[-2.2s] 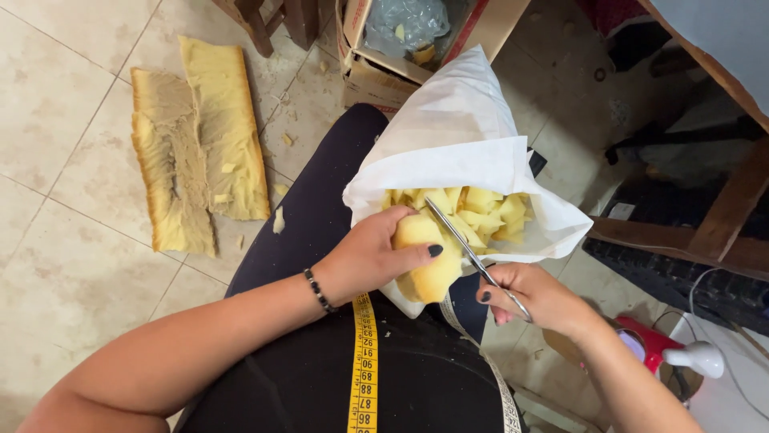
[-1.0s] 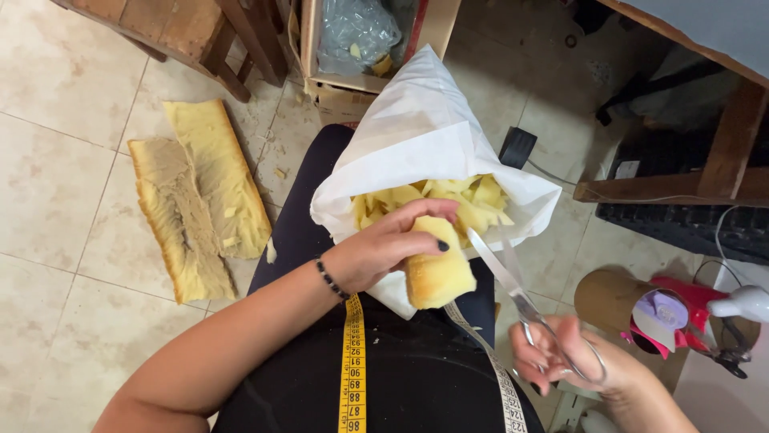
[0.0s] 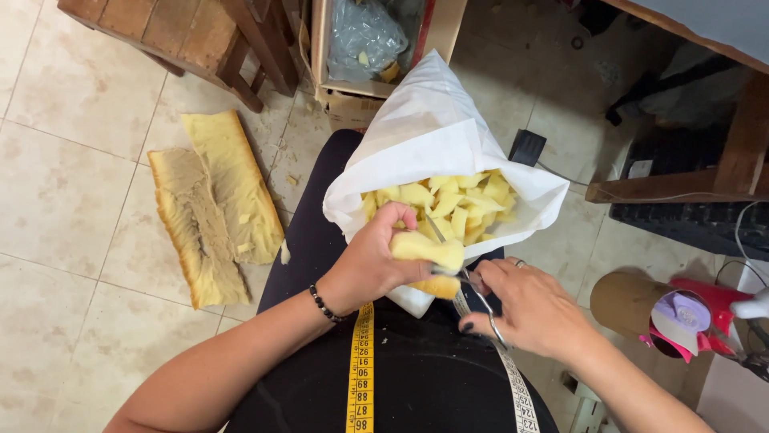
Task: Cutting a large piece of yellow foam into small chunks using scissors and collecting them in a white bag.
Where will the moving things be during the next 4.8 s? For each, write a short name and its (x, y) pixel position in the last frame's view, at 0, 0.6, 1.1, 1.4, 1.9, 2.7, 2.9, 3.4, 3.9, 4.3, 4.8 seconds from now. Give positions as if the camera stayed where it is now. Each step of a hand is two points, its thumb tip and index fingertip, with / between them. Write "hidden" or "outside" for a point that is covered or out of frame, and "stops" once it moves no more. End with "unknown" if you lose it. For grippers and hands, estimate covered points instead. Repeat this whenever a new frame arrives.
metal scissors: (466, 277) (471, 264) (471, 262) (467, 266) (466, 262) (474, 263) (469, 265) (465, 255) (479, 254) (463, 255) (466, 256)
yellow foam block: (428, 260) (426, 245) (415, 248) (420, 253) (423, 245) (415, 252) (419, 253) (421, 243) (412, 244) (423, 247) (425, 241)
left hand: (429, 271)/(412, 232) (434, 262)/(422, 203) (421, 270)/(409, 219) (418, 262)/(415, 236) (428, 246)/(416, 222) (417, 262)/(407, 223) (420, 257)/(406, 224) (418, 240)/(401, 214) (423, 251)/(411, 224) (425, 253)/(419, 223) (429, 237)/(421, 217)
right hand: (459, 323)/(490, 300) (468, 292)/(490, 302) (477, 312)/(493, 290) (465, 312)/(486, 276) (465, 291)/(494, 295) (480, 311)/(503, 289) (469, 317)/(492, 287) (468, 287)/(499, 289) (473, 287)/(498, 285) (463, 298)/(490, 277) (463, 283)/(491, 293)

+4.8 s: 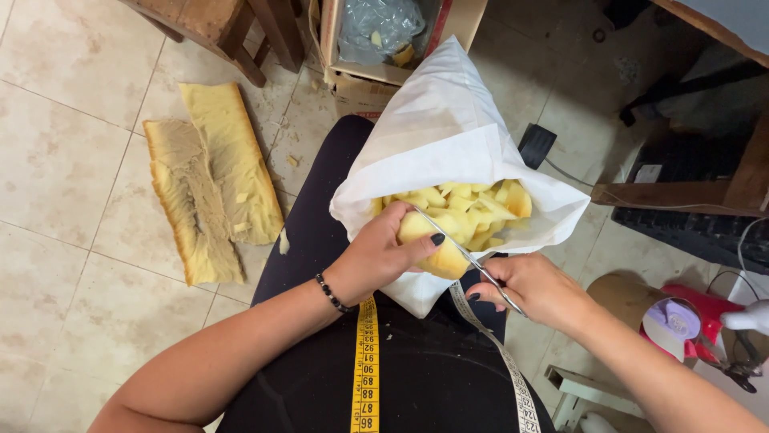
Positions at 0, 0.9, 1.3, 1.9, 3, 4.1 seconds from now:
metal scissors: (472, 261) (467, 263) (468, 254) (476, 264) (457, 257) (458, 257)
yellow foam block: (433, 245) (433, 260) (427, 246) (425, 247) (415, 241) (399, 241)
left hand: (438, 244)/(429, 219) (424, 248)/(427, 249) (432, 254)/(421, 212) (418, 239)/(423, 216) (419, 248)/(411, 216) (406, 251)/(388, 220)
right hand: (467, 289)/(495, 300) (460, 293)/(491, 289) (461, 283)/(482, 299) (465, 298)/(490, 288) (448, 291)/(483, 285) (454, 295)/(482, 307)

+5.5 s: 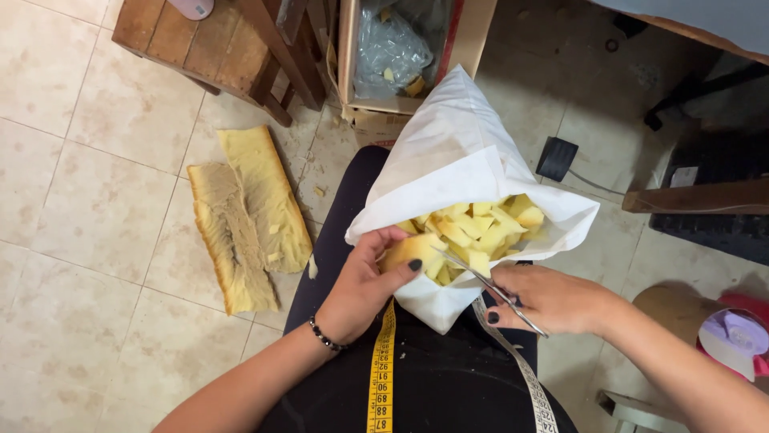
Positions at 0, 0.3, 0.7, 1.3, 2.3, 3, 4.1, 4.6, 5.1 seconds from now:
metal scissors: (483, 280) (471, 283) (470, 275) (509, 267) (534, 265) (530, 197) (487, 277) (516, 281) (489, 295)
left hand: (414, 266)/(405, 237) (429, 267)/(413, 244) (425, 266)/(404, 243) (455, 276)/(489, 256) (412, 260)/(423, 237) (487, 261)/(487, 233) (455, 289)/(462, 240) (471, 294)/(472, 255) (462, 290)/(458, 245)
right hand: (482, 313)/(501, 305) (462, 310)/(490, 304) (469, 299)/(502, 310) (492, 294)/(532, 291) (586, 280)/(586, 269) (530, 253)/(510, 234) (491, 309)/(496, 335) (522, 338)/(525, 346) (481, 352)/(499, 314)

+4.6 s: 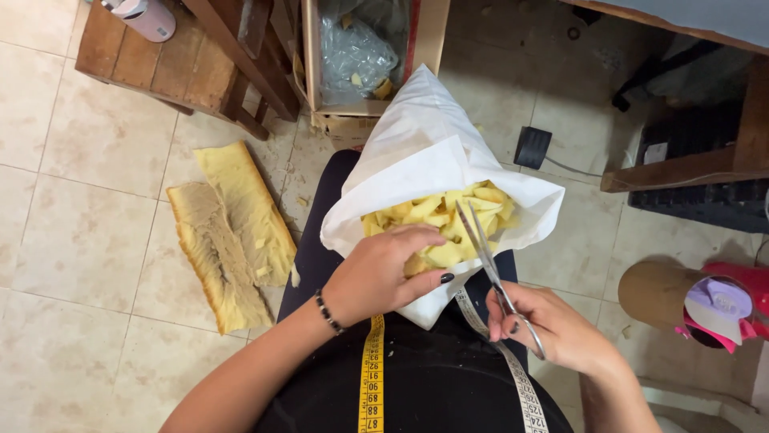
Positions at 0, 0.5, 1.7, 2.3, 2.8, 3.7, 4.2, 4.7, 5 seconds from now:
metal scissors: (488, 262) (466, 279) (462, 277) (455, 266) (468, 267) (460, 261) (456, 268) stops
small browned yellow foam piece: (425, 256) (431, 253) (420, 250) (414, 247) (412, 247) (410, 253) (406, 254) (401, 252) hidden
left hand: (444, 278)/(443, 240) (435, 275)/(429, 231) (414, 265)/(412, 236) (418, 260)/(420, 243) (407, 259)/(398, 225) (406, 263)/(400, 238) (406, 262)/(394, 237) (407, 258)/(388, 238) (403, 261)/(385, 245)
right hand: (497, 317)/(503, 326) (461, 335)/(478, 298) (459, 323)/(484, 302) (459, 296)/(488, 300) (466, 306)/(490, 293) (462, 293)/(488, 297) (449, 309)/(482, 286) (456, 292)/(490, 293) (451, 296)/(487, 294)

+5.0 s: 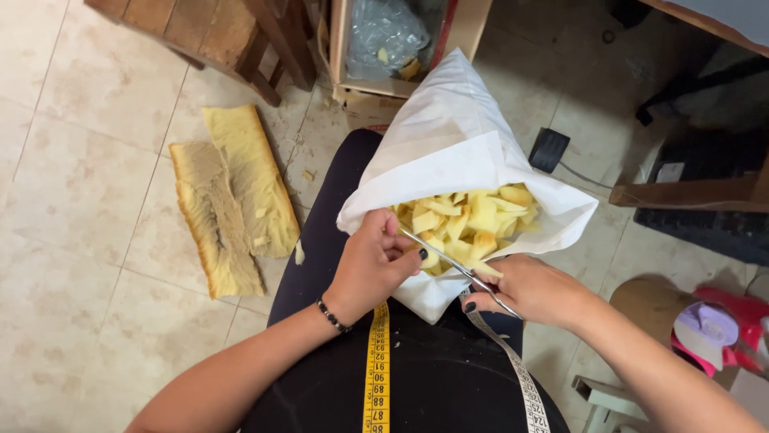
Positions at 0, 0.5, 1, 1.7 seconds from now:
metal scissors: (461, 269) (457, 259) (475, 251) (461, 253)
left hand: (415, 255)/(397, 235) (406, 254)/(384, 233) (409, 248)/(396, 234) (419, 260)/(412, 241)
right hand: (459, 295)/(495, 296) (461, 286)/(492, 293) (484, 282)/(511, 287) (462, 295)/(490, 257)

